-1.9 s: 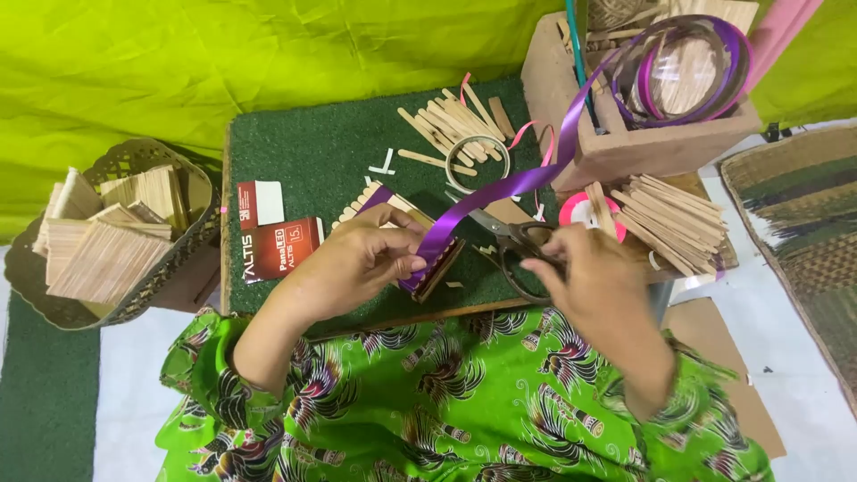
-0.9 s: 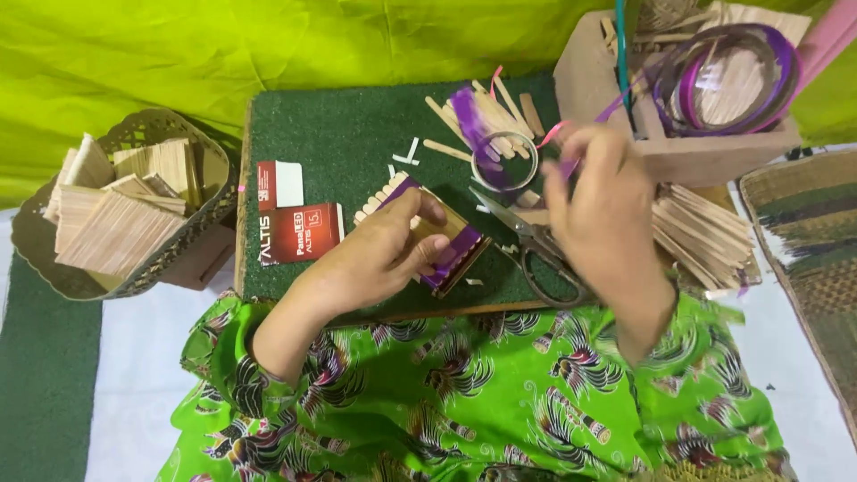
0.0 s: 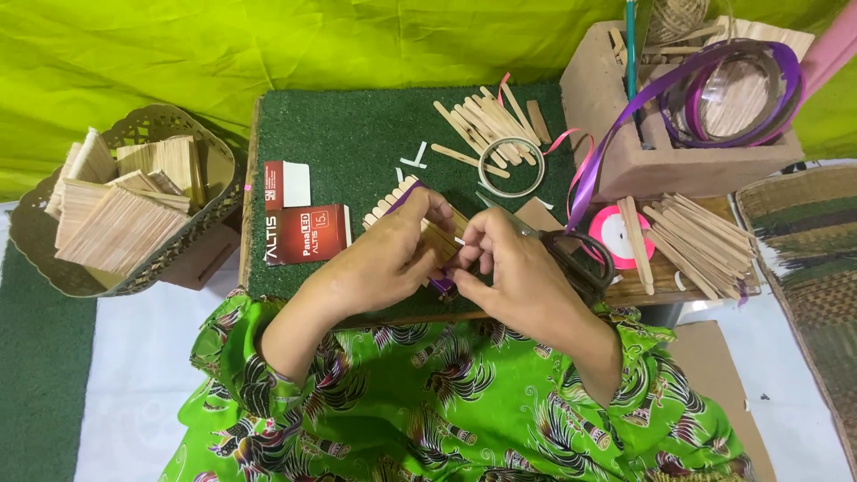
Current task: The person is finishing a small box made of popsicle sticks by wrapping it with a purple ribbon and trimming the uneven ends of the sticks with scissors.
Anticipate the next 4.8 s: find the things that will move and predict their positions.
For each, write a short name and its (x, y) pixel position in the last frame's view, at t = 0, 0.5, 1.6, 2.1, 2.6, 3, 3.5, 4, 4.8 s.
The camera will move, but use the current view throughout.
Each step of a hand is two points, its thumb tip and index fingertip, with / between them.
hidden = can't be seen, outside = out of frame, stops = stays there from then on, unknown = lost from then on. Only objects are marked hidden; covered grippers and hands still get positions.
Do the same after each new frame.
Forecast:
short purple ribbon strip: (443, 281) (447, 274) (455, 268) (456, 268) (445, 272) (433, 281) (433, 289) stops
small white tape piece: (461, 241) (463, 240) (475, 254) (487, 258) (469, 257) (463, 273) (457, 290) (451, 307) (423, 302)
left hand: (426, 252)/(446, 218) (427, 257)/(444, 216) (443, 294)/(441, 268) (438, 295)/(446, 264) (437, 292)/(447, 257) (437, 289)/(436, 257) (419, 304)/(413, 271) stops
right hand: (457, 278)/(471, 244) (460, 272)/(473, 242) (468, 288)/(482, 256) (475, 302)/(491, 263) (450, 289)/(477, 254) (439, 298)/(464, 272) (437, 309)/(450, 288) (463, 330)/(455, 313) (436, 318)/(428, 312)

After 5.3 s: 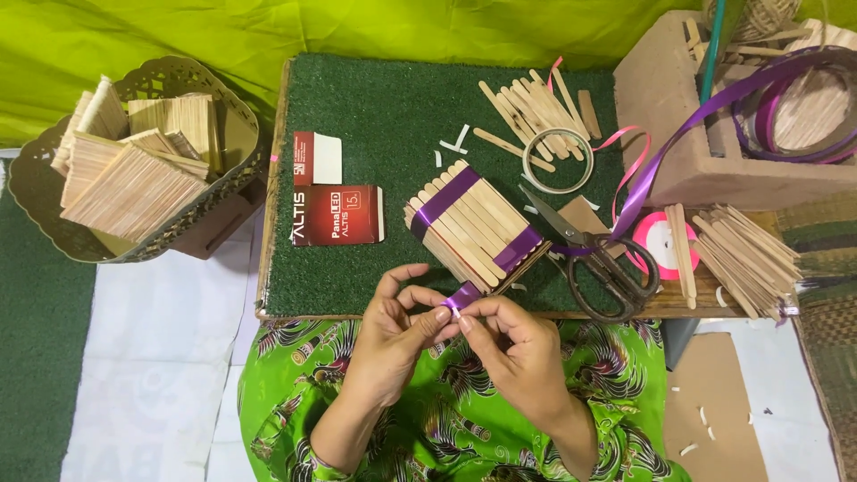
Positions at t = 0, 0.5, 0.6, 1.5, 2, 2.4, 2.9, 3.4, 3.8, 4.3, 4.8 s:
left hand: (442, 314)/(426, 266) (441, 313)/(424, 269) (441, 313)/(424, 269) (443, 315)/(424, 270) (444, 318)/(421, 275) (445, 320)/(416, 276) (441, 316)/(410, 280) (444, 315)/(405, 288) (446, 314)/(406, 293) (439, 312)/(403, 284) (440, 308)/(412, 274)
right hand: (463, 326)/(459, 320) (464, 322)/(459, 320) (463, 322)/(459, 320) (463, 323)/(458, 321) (461, 324)/(459, 324) (461, 324)/(457, 322) (472, 335)/(453, 319) (479, 349)/(457, 318) (481, 354)/(460, 319) (480, 347)/(482, 326) (474, 311)/(457, 304)

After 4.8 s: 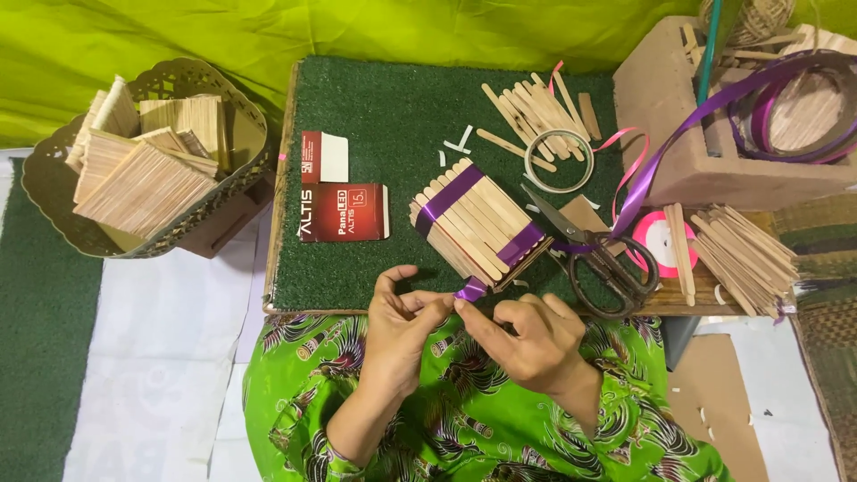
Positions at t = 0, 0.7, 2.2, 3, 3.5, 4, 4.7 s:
left hand: (445, 303)/(417, 270) (459, 303)/(457, 289) (454, 307)/(429, 271) (457, 302)/(419, 263) (451, 299)/(408, 292) (454, 302)/(425, 283) (455, 309)/(429, 277)
right hand: (478, 305)/(462, 297) (483, 297)/(477, 288) (478, 294)/(480, 293) (485, 337)/(481, 331) (481, 337)/(478, 329) (482, 313)/(481, 300) (483, 312)/(481, 300)

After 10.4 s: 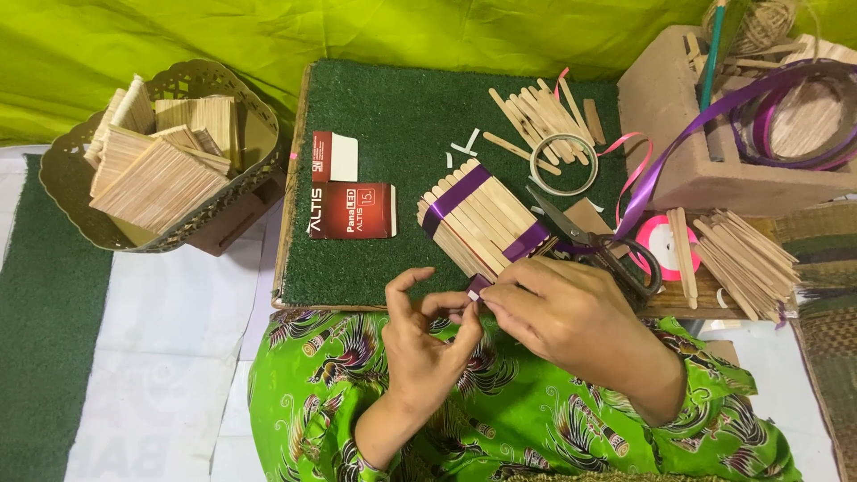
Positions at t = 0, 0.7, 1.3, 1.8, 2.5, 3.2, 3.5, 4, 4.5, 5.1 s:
small white tape piece: (473, 295) (473, 296) (475, 297) (477, 296) (477, 298) (527, 278) (547, 270) (581, 257) (531, 301) hidden
right hand: (501, 304)/(492, 295) (493, 302)/(494, 299) (502, 313)/(494, 300) (506, 310)/(493, 295) (500, 308)/(502, 307) (501, 288)/(501, 288) (506, 271)/(511, 275) (597, 264)/(598, 261) (545, 304)/(547, 295) (551, 305)/(553, 291)

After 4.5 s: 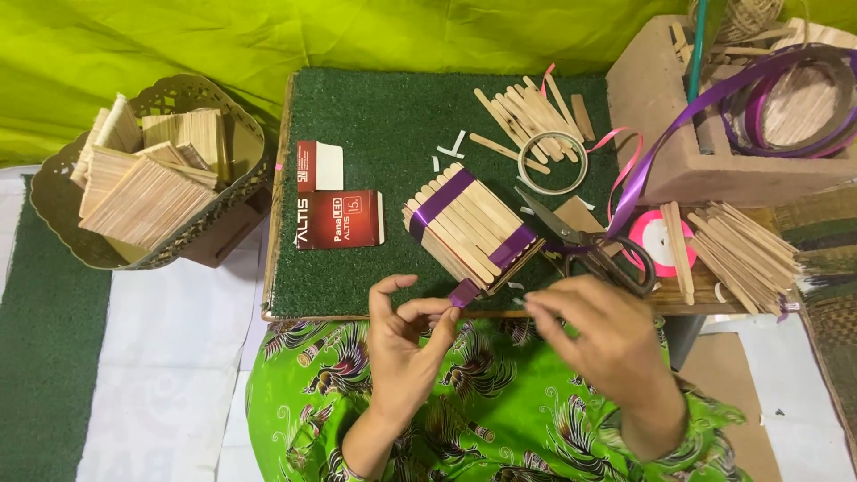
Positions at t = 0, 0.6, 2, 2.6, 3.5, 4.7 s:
short purple ribbon strip: (463, 295) (466, 294) (482, 280) (492, 265) stops
left hand: (456, 317)/(414, 278) (459, 316)/(418, 275) (473, 274)/(474, 275) (466, 275)/(471, 279) (476, 275)/(477, 275) (477, 269)/(478, 269)
right hand: (534, 304)/(535, 295) (539, 305)/(540, 291) (489, 284)/(490, 286) (502, 295)/(492, 275) (497, 285)/(499, 268) (506, 276)/(506, 269)

